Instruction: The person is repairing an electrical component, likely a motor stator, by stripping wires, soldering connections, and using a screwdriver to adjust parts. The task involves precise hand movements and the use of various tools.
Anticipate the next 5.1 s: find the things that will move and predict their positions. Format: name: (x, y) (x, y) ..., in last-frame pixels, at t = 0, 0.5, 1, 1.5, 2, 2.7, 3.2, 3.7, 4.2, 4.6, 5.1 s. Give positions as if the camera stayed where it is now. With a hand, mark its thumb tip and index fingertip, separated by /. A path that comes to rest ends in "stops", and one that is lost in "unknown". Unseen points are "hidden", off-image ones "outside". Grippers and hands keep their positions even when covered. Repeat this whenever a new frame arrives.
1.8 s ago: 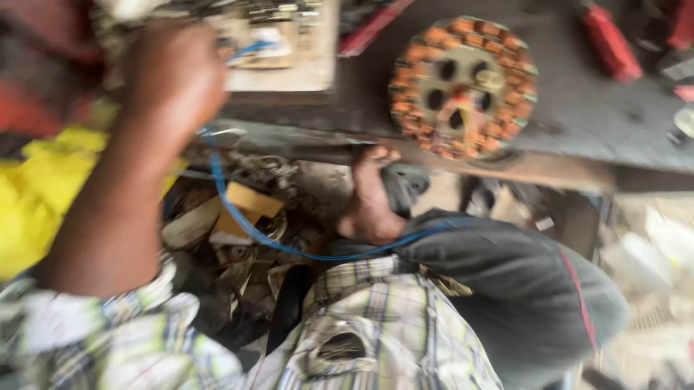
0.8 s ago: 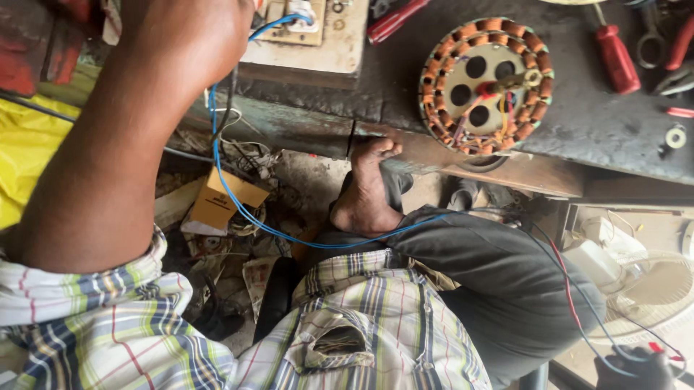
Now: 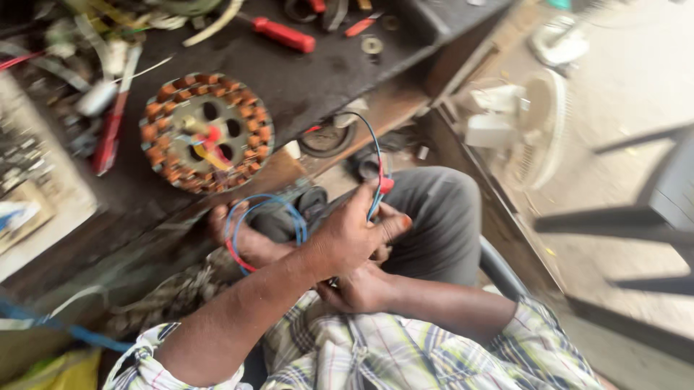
blue test lead wires with red tape: (298, 222) (300, 269) (267, 314) (278, 385) (262, 309) (112, 354) (94, 349) (194, 272) (259, 276) (257, 263) (275, 274)
left hand: (400, 216)/(387, 183) (324, 293)/(320, 258) outside/(228, 359) outside (287, 325)/(296, 287) (121, 375)/(166, 363) outside/(134, 379) (191, 311)/(217, 280) (246, 315)/(271, 298) (247, 309)/(272, 298) (256, 309)/(284, 303)
right hand: (320, 291)/(311, 277) (377, 206)/(363, 198) (356, 255)/(341, 266) (310, 336)/(299, 350) (307, 319)/(298, 314) (207, 287)/(177, 279) (90, 284)/(47, 275) (321, 262)/(303, 245) (329, 226)/(320, 208) (288, 207)/(278, 187) (324, 216)/(320, 214)

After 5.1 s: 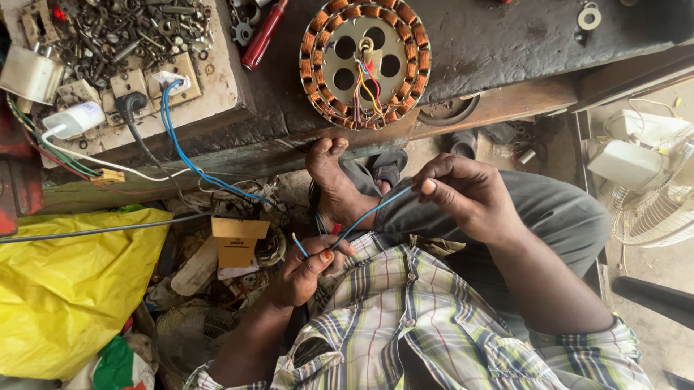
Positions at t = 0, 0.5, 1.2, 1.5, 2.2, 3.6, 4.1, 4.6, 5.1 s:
blue test lead wires with red tape: (352, 225) (372, 229) (378, 241) (377, 237) (354, 217) (314, 150) (323, 138) (322, 132) (325, 131)
left hand: (326, 251)/(350, 255) (328, 252)/(347, 231) (375, 239)/(367, 228) (377, 236)/(372, 229) (365, 226)/(373, 231) (354, 148)/(362, 137) (361, 138)/(371, 121) (357, 136)/(370, 128) (360, 139)/(374, 126)
right hand: (427, 187)/(421, 183) (426, 205)/(424, 206) (390, 233)/(384, 237) (393, 245)/(395, 241) (404, 239)/(407, 221) (375, 123)/(386, 121) (377, 125)/(385, 122) (374, 130)/(380, 125) (379, 134)/(379, 120)

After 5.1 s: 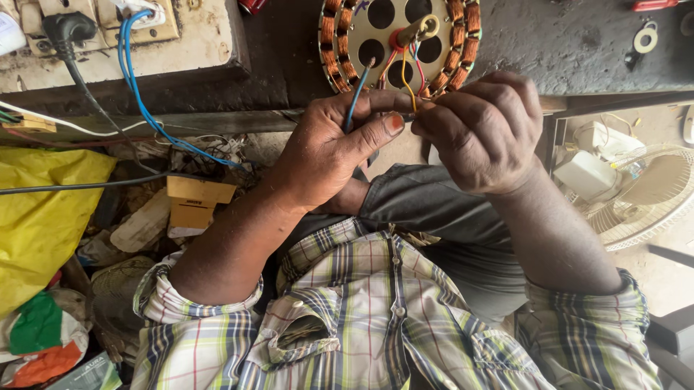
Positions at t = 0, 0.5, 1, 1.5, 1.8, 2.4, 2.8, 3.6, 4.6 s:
blue test lead wires with red tape: (354, 106) (350, 98) (346, 95) (345, 95) (353, 101) (359, 110) (363, 103) (353, 95) (348, 109)
left hand: (395, 123)/(412, 110) (392, 119)/(400, 106) (389, 114)/(399, 107) (388, 123)/(395, 116) (394, 125)/(397, 109) (392, 118)/(398, 103) (390, 115)/(399, 104) (379, 111)/(389, 97) (343, 121)/(352, 95)
right hand: (417, 121)/(425, 105) (430, 108)/(425, 120) (418, 117)/(438, 111) (409, 118)/(420, 99) (418, 111)/(425, 106) (439, 111)/(417, 123) (414, 118)/(420, 111) (410, 115)/(400, 97) (450, 178)/(464, 155)

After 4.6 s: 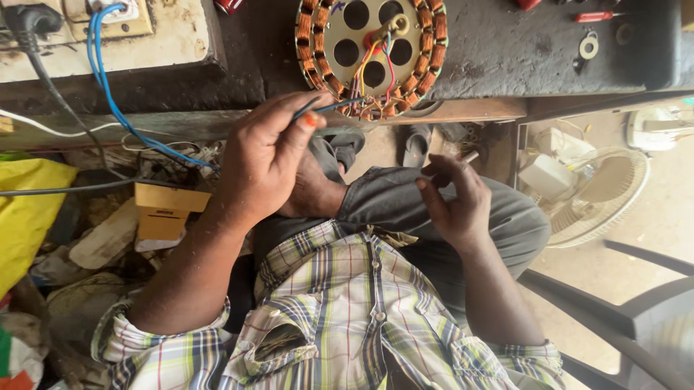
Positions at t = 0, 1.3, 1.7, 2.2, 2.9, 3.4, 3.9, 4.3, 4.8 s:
blue test lead wires with red tape: (320, 108) (372, 224) (414, 218) (391, 214) (316, 175) (284, 84) (303, 56) (316, 31) (308, 42)
thin metal hacksaw blade: hidden hidden hidden hidden hidden hidden hidden (552, 61) (525, 61)
left hand: (314, 118)/(323, 93) (132, 64)/outside (151, 77)/outside (396, 240)/(390, 213) (306, 198)/(303, 185) (264, 99)/(266, 77) (292, 68)/(296, 49) (298, 51)/(307, 34) (294, 61)/(303, 40)
right hand: (421, 179)/(433, 157) (444, 204)/(439, 172) (402, 225)/(398, 192) (366, 239)/(366, 225) (430, 174)/(433, 144) (531, 69)/(532, 56) (521, 73)/(531, 45) (572, 75)/(666, 29) (545, 49)/(621, 7)

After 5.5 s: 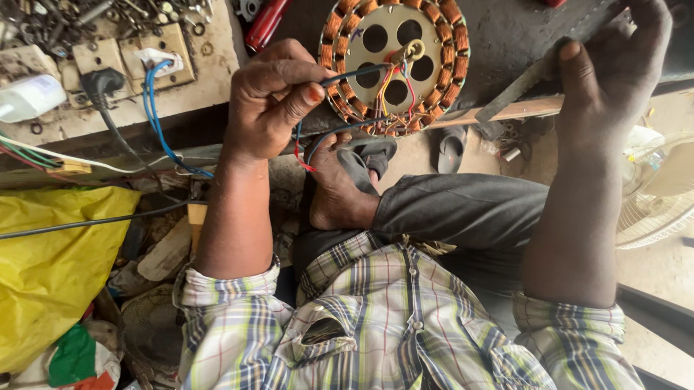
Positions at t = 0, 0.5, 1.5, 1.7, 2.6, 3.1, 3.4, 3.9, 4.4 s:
blue test lead wires with red tape: (331, 80) (330, 73) (341, 71) stops
thin metal hacksaw blade: (542, 67) (538, 66) (561, 104) (527, 128) (486, 116) (472, 121) (467, 125) (464, 124) (461, 122)
right hand: (564, 52)/(622, 7) (562, 50)/outside (616, 81)/(662, 58) (574, 115)/(610, 97) (509, 123)/(542, 96) (463, 128)/(504, 88) (465, 133)/(517, 88) (472, 130)/(519, 83) (469, 124)/(512, 80)

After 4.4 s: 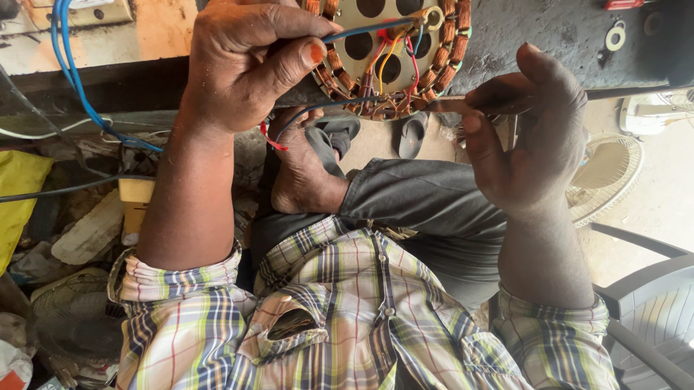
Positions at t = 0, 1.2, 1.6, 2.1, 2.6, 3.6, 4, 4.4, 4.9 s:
thin metal hacksaw blade: (468, 105) (461, 102) (465, 104) (553, 81) outside (606, 2) (589, 82) (572, 144) (564, 149)
right hand: (474, 108)/(532, 61) (472, 109)/(525, 55) (473, 105)/(527, 51) (565, 66)/(649, 8) outside (638, 3)/outside (660, 106)/outside (615, 161)/(652, 140) (612, 166)/(641, 142)

